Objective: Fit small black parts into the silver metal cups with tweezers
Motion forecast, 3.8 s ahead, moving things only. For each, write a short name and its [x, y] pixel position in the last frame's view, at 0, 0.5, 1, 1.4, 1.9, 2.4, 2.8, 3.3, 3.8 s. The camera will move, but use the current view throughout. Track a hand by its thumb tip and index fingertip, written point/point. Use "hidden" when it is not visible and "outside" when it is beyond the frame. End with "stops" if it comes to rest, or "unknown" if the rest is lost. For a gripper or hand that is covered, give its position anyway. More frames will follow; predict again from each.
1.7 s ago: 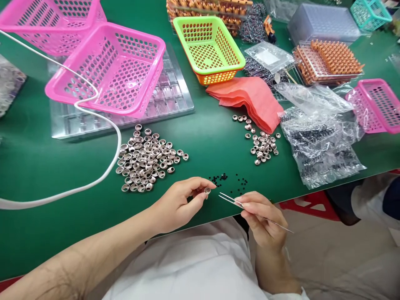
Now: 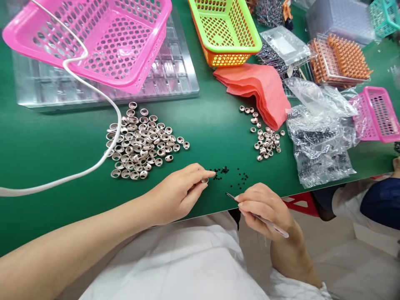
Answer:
metal tweezers: [257, 215] [254, 215] [256, 207] [256, 208] [267, 205] [249, 206] [247, 207] [245, 213] [245, 209]
silver metal cup: [205, 180] [205, 180] [206, 181] [206, 181] [209, 182] [211, 185] stops
small black part: [226, 193] [226, 193] [227, 193] [226, 193] [227, 187] [212, 185] stops
left hand: [203, 182]/[217, 177] [205, 183]/[216, 173] [205, 184]/[214, 175] [207, 184]/[210, 182] [207, 186]/[212, 184] [208, 187]/[216, 185] [209, 187]/[216, 185] [208, 188]/[214, 187] [209, 189]/[215, 188]
right hand: [246, 209]/[238, 210] [244, 209]/[234, 210] [244, 204]/[241, 202] [243, 204]/[240, 203] [247, 199]/[251, 197] [233, 200]/[234, 197] [232, 200]/[231, 197] [228, 203]/[223, 203] [229, 202]/[225, 200]

